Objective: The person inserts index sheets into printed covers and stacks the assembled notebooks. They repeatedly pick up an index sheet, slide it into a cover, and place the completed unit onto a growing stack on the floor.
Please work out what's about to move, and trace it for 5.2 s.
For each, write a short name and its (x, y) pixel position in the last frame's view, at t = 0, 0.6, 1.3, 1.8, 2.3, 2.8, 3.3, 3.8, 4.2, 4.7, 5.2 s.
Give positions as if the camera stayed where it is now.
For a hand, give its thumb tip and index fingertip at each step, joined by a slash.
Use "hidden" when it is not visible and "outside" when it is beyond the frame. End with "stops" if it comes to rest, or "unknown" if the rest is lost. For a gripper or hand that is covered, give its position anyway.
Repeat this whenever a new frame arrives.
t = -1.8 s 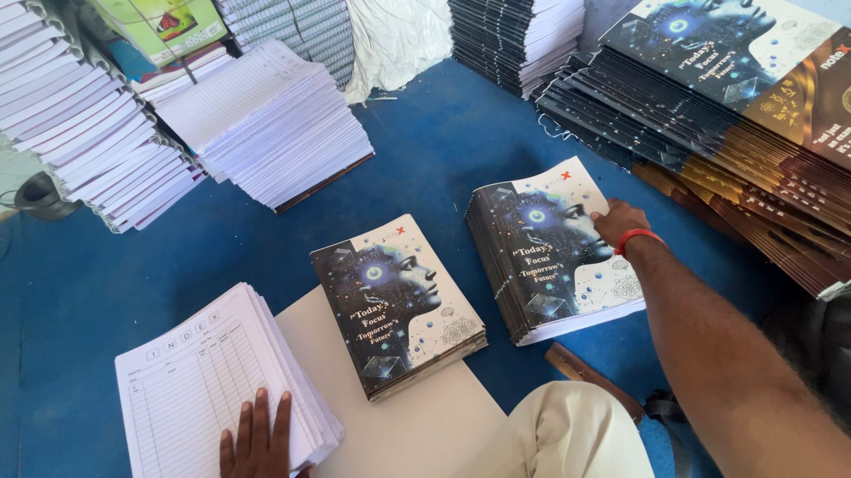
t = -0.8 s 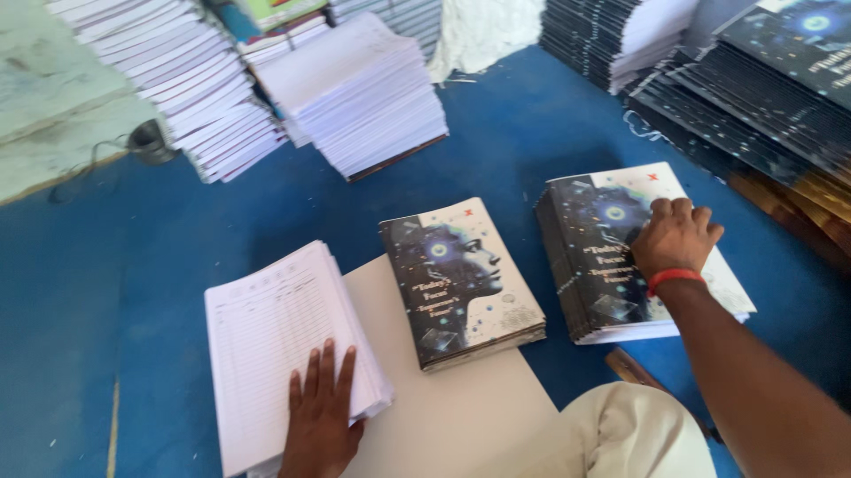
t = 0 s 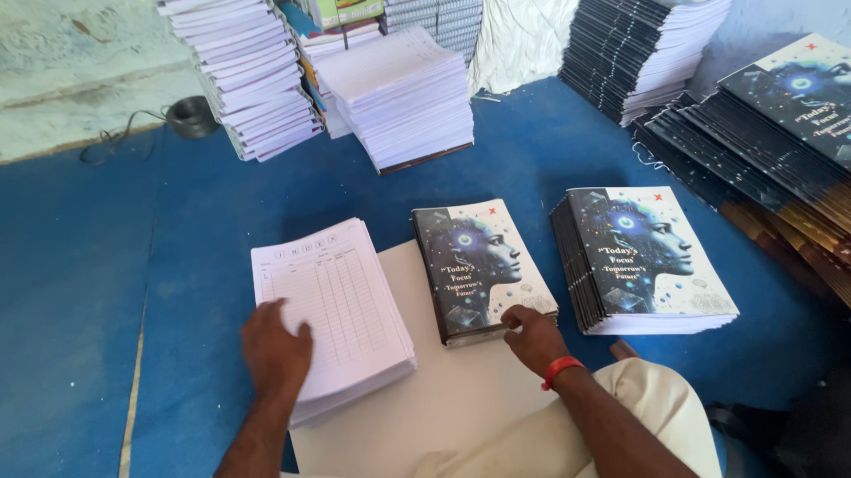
bundle of white index pages: (330, 312) (328, 313) (386, 305) (448, 322) (436, 342) (431, 351) stops
left hand: (309, 325)/(285, 302) (283, 329)/(259, 335) (346, 317)/(343, 311) (397, 332)/(392, 328) (357, 318)/(329, 268) (355, 321)/(343, 283) (355, 321)/(348, 292) (360, 323)/(351, 289) (370, 329)/(369, 320) (370, 328)/(370, 324) (373, 329)/(373, 327)
right hand: (506, 334)/(505, 320) (502, 340)/(499, 327) (490, 315)/(480, 315) (481, 329)/(477, 315) (475, 352)/(472, 345) (470, 356)/(464, 346) (469, 357)/(463, 348) (467, 355)/(462, 345) (475, 356)/(474, 340) (476, 355)/(476, 343) (494, 310)/(497, 269)

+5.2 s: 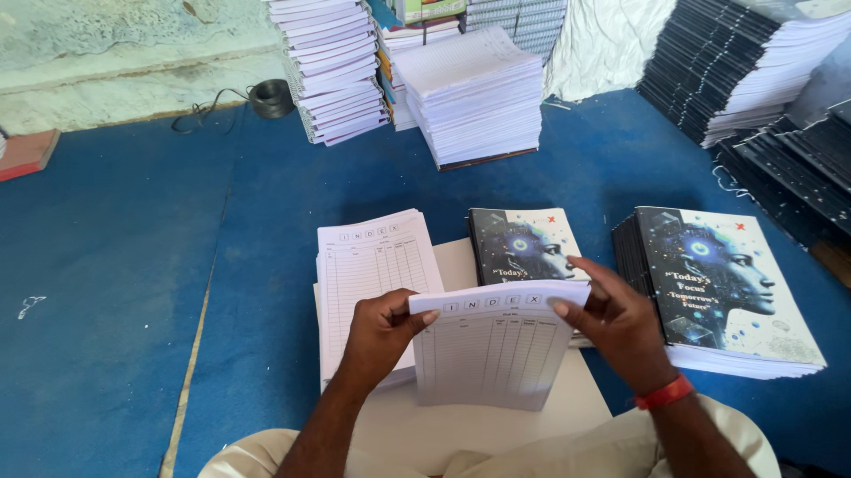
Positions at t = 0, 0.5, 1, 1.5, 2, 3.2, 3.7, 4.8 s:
bundle of white index pages: (491, 349) (492, 353) (489, 354) (487, 356) (489, 355) (484, 355) (492, 347) (524, 315)
left hand: (435, 316)/(434, 314) (437, 321)/(437, 314) (442, 320)/(439, 316) (442, 322)/(440, 314) (434, 312)/(434, 301) (438, 317)/(435, 290) (440, 333)/(443, 320) (445, 261)/(460, 281)
right hand: (558, 314)/(564, 274) (564, 311)/(563, 292) (569, 317)/(572, 299) (570, 318)/(567, 308) (570, 317)/(568, 306) (534, 316)/(523, 304) (540, 310)/(531, 300) (574, 311)/(556, 293)

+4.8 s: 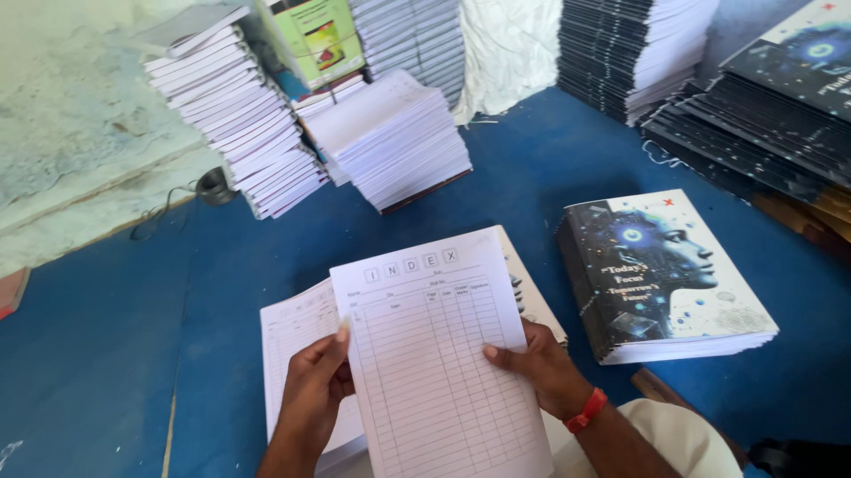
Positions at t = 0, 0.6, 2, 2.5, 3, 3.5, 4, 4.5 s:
bundle of white index pages: (441, 365) (598, 256) (636, 239) (607, 248) (525, 286) (534, 221) (529, 225) (531, 231)
printed notebook cover with robot face: (528, 295) (528, 295) (478, 308) (486, 315) (418, 254) (507, 327) (504, 353) (505, 330)
left hand: (348, 331)/(373, 345) (423, 318)/(431, 331) (490, 329)/(492, 332) (453, 292)/(457, 305) (398, 252)/(413, 248) (517, 379)/(521, 373) (433, 272)/(435, 261) (408, 275)/(415, 261)
right hand: (488, 349)/(476, 331) (615, 276)/(603, 254) (615, 282)/(613, 272) (609, 276)/(593, 265) (561, 289)/(550, 274) (568, 303)/(554, 271) (557, 322)/(542, 280) (563, 317)/(550, 298)

